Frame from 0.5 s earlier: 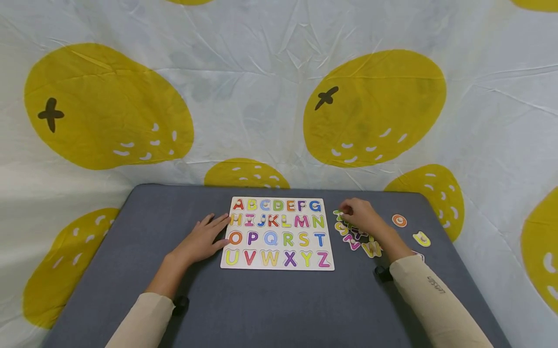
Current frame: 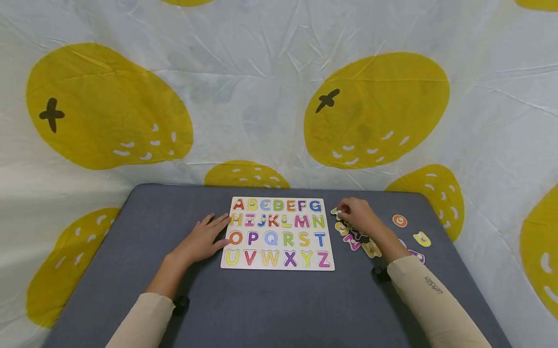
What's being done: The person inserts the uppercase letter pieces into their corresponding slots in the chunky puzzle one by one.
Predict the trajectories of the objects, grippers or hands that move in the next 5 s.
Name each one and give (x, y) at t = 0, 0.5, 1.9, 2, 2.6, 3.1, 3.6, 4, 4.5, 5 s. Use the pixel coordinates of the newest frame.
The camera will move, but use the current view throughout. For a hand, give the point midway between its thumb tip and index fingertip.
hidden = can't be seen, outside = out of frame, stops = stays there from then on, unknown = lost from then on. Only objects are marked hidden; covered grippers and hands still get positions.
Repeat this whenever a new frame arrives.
green letter N piece: (337, 213) (325, 218) (318, 221) stops
orange letter O piece: (399, 220) (399, 220) (399, 220) (399, 220) (399, 220) (399, 220) (400, 219) (397, 217) (378, 213) (346, 215)
right hand: (344, 214) (331, 217) (324, 219) (328, 218) (378, 214) (402, 215) (408, 220) (406, 218) (386, 216) (354, 217)

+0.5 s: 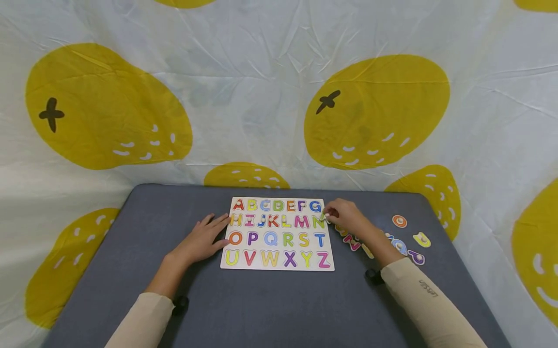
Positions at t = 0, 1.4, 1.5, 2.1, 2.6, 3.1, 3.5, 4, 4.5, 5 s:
orange letter O piece: (399, 221) (399, 221) (399, 221) (399, 221) (399, 221) (399, 219) (397, 218) (378, 214) (346, 216) (311, 220)
right hand: (331, 217) (324, 220) (328, 218) (377, 215) (402, 216) (407, 221) (405, 219) (386, 216) (354, 218) (315, 221)

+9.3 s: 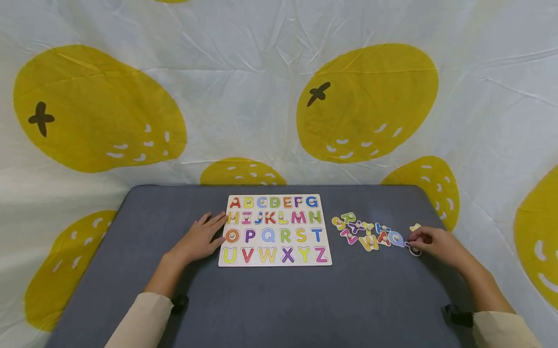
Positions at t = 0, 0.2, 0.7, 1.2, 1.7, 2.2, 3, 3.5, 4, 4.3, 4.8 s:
purple letter P piece: (413, 249) (414, 249) (412, 248) (397, 235) (367, 226) (335, 220) (278, 226) (252, 233) stops
right hand: (416, 245) (419, 249) (420, 250) (407, 238) (377, 227) (342, 221) (281, 227) (256, 233) (251, 235) (250, 235) (266, 229)

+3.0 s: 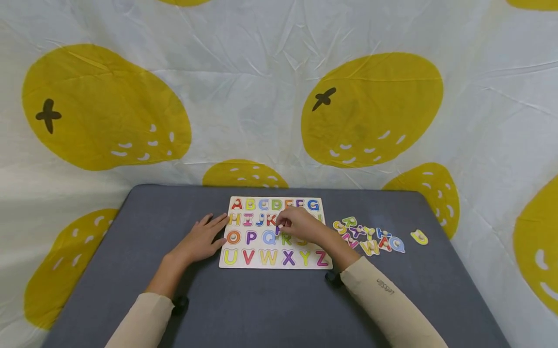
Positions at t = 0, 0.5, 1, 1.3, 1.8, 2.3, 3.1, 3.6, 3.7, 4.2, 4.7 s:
purple letter P piece: (280, 228) (254, 234) stops
light blue letter Q piece: (397, 245) (397, 245) (397, 245) (397, 245) (397, 245) (397, 245) (397, 245) (396, 242) (396, 242) (393, 238) (364, 229)
right hand: (283, 229) (258, 235) (253, 236) (252, 237) (268, 231) (319, 224) (385, 230) (402, 244) (403, 245) (401, 241) (373, 232)

